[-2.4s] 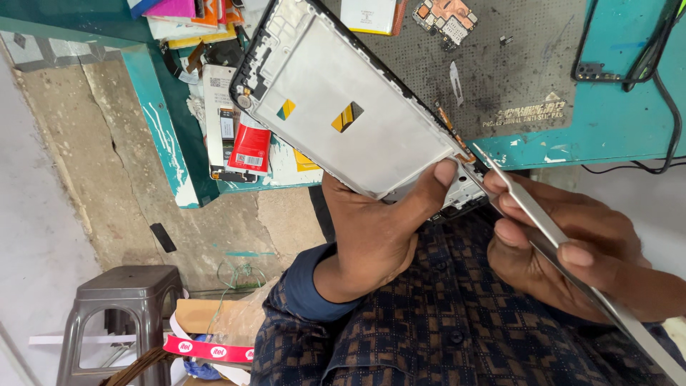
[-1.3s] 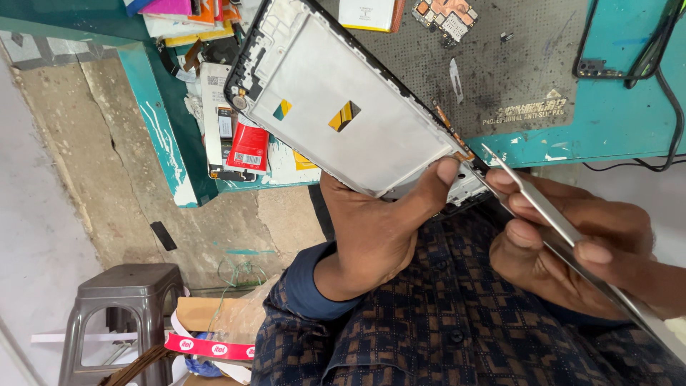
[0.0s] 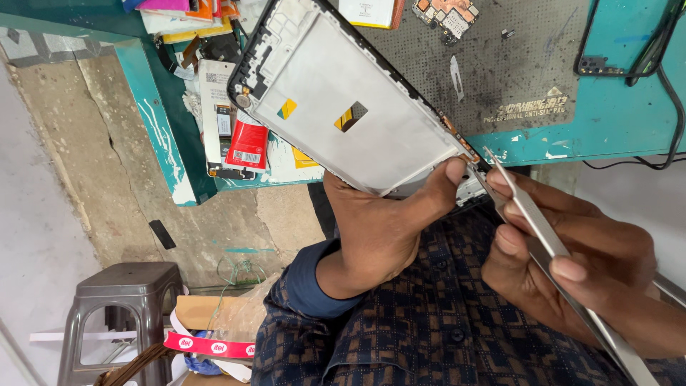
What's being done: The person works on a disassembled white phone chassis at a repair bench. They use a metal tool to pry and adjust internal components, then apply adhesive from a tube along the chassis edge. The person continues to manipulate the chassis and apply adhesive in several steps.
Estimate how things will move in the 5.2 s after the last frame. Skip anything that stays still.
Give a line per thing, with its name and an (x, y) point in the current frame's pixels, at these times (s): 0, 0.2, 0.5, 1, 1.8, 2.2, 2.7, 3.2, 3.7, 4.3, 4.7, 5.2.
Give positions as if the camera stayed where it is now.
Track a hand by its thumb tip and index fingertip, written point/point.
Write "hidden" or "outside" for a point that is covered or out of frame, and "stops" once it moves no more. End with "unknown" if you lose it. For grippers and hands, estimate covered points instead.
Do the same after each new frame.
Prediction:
metal tweezers: (564, 270) (568, 271) (591, 277) (574, 269) (570, 266) (570, 265) (570, 265) (573, 267) (573, 266) (568, 256) stops
right hand: (506, 233)/(520, 217) (504, 240)/(522, 220) (572, 260)/(531, 220) (566, 260)/(522, 220) (502, 234)/(552, 226) (500, 224)/(565, 222) (505, 229)/(556, 219) (516, 245)/(534, 215) (512, 248)/(526, 208) (504, 221)/(569, 220) (502, 221)/(554, 210) (504, 227)/(561, 220)

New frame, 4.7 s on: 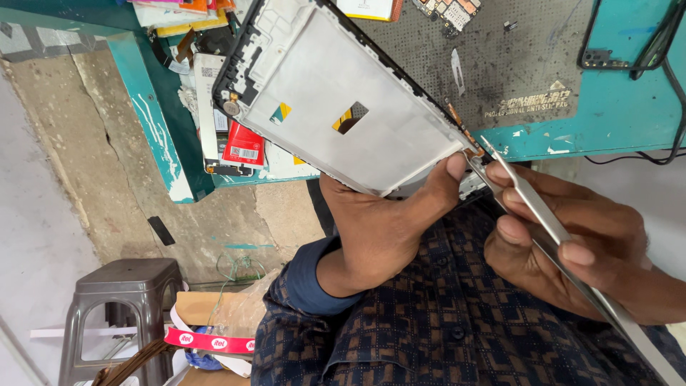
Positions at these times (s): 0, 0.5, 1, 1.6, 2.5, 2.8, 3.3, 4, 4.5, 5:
right hand: (503, 218)/(557, 207) (505, 224)/(563, 217) (519, 237)/(564, 214) (504, 228)/(550, 200) (512, 242)/(568, 233) (500, 230)/(562, 223) (503, 237)/(538, 199) (500, 217)/(551, 210) (497, 216)/(549, 216) (500, 223)/(539, 214)

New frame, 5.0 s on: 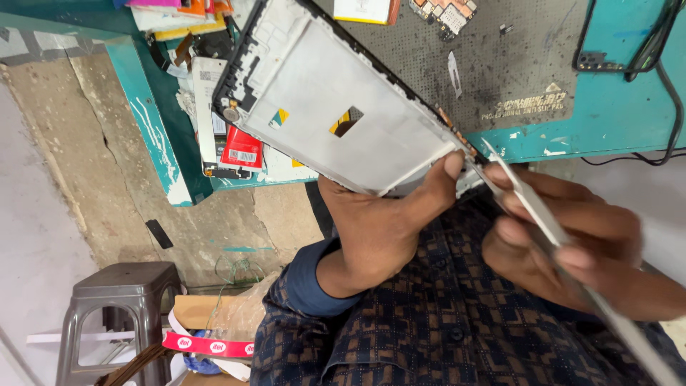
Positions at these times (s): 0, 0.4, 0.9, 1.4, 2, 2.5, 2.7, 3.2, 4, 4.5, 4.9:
white phone chassis with black rim: (347, 109) (356, 120) (353, 108) (342, 112) (416, 88) (385, 120) (374, 142) (452, 57) (402, 69) (411, 71) (411, 71)
metal tweezers: (568, 263) (626, 159) (530, 79) (519, 76) stops
red and white adhesive tube: (243, 147) (243, 147) (243, 147) (243, 147) (243, 147) (243, 147) (243, 147) (249, 109) (274, 131) (383, 127) (412, 146)
small white tube cap: hidden hidden hidden hidden hidden hidden hidden hidden (216, 76) (305, 75) (337, 111)
left hand: (455, 165)/(440, 153) (431, 175)/(410, 148) (398, 150)/(380, 116) (380, 131)/(360, 102) (415, 66)/(410, 62) (319, 119)/(257, 83) (288, 156)/(231, 119) (279, 132)/(245, 109) (300, 121)/(256, 86) (409, 113)/(350, 78) (342, 97)/(365, 51)
right hand: (498, 224)/(536, 215) (581, 146)/(619, 145) (530, 81)/(520, 58) (452, 128)/(449, 112) (500, 158)/(459, 121) (425, 163)/(432, 149) (431, 165)/(430, 149) (476, 119)/(487, 114) (460, 112)/(446, 82) (426, 144)/(420, 121) (457, 153)/(440, 141)

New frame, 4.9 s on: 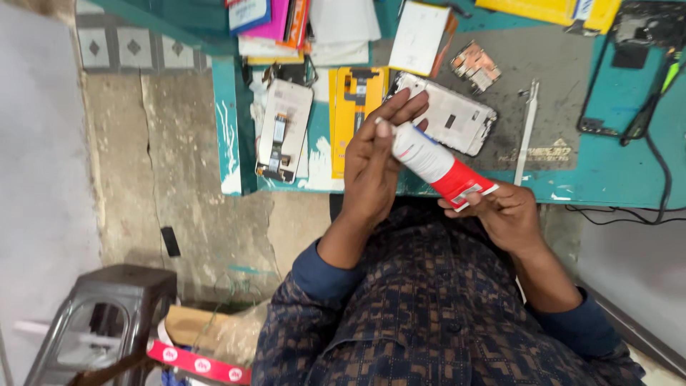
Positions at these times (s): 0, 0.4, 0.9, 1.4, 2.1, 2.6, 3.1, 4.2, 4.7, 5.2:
white phone chassis with black rim: (445, 114) (445, 114) (445, 114) (445, 114) (437, 122) (435, 85) (439, 117) (375, 104) (362, 112) (358, 111)
red and white adhesive tube: (437, 167) (445, 159) (449, 155) (548, 130) (620, 138) (619, 159) (605, 203) (604, 212) (583, 214) hidden
small white tube cap: (384, 127) (368, 122) (350, 117) (312, 129) (313, 129) (313, 129) (313, 129) (313, 129) hidden hidden
left hand: (383, 123)/(406, 93) (381, 116)/(405, 118) (354, 121)/(352, 107) (316, 129)/(307, 116) (423, 146)/(463, 94) (442, 95)/(441, 33) (438, 88)/(439, 52) (394, 146)/(343, 53) (391, 151)/(325, 65) (381, 157)/(322, 56)
right hand: (472, 193)/(457, 181) (485, 188)/(472, 176) (498, 175)/(481, 165) (589, 172)/(567, 157) (646, 195)/(623, 180) (662, 206)/(637, 183) outside (656, 238)/outside outside/(685, 225) unknown

